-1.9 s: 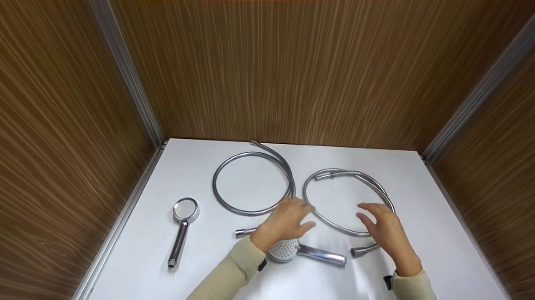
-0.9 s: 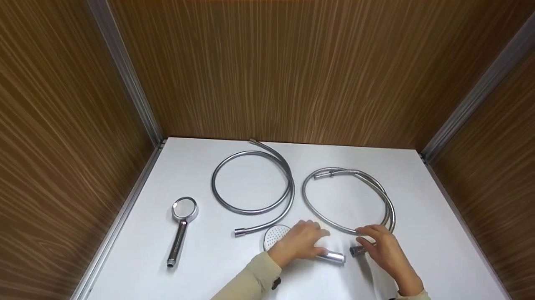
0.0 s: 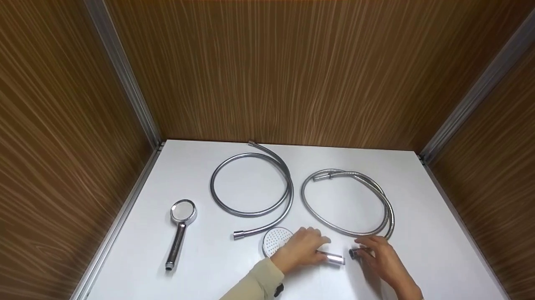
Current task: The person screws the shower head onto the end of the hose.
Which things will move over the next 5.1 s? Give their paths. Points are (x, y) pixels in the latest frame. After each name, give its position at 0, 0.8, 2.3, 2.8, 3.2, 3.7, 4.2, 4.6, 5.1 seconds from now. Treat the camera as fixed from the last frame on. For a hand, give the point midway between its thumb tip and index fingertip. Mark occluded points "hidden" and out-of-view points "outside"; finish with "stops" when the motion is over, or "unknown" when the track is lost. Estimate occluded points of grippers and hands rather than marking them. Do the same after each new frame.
large chrome shower head with white face: (278, 242) (280, 241) (286, 232) (287, 228) (285, 225) stops
left hand: (332, 248) (330, 255) (337, 245) (342, 235) stops
right hand: (361, 245) (358, 251) (358, 241) (358, 237) (357, 235) (355, 235) (353, 234) stops

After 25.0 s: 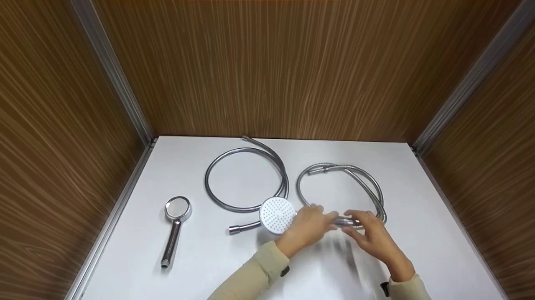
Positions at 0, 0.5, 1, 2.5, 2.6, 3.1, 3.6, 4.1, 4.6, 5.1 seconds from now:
large chrome shower head with white face: (280, 215) (280, 214) (280, 216) (282, 233) (282, 234) (283, 238) (284, 240) (284, 241) (283, 242) (274, 236)
left hand: (340, 221) (339, 220) (339, 222) (338, 237) (338, 237) (339, 240) (339, 242) (340, 243) (338, 239) (324, 220)
right hand: (349, 220) (349, 220) (350, 221) (346, 234) (346, 235) (347, 238) (347, 239) (347, 241) (343, 237) (333, 224)

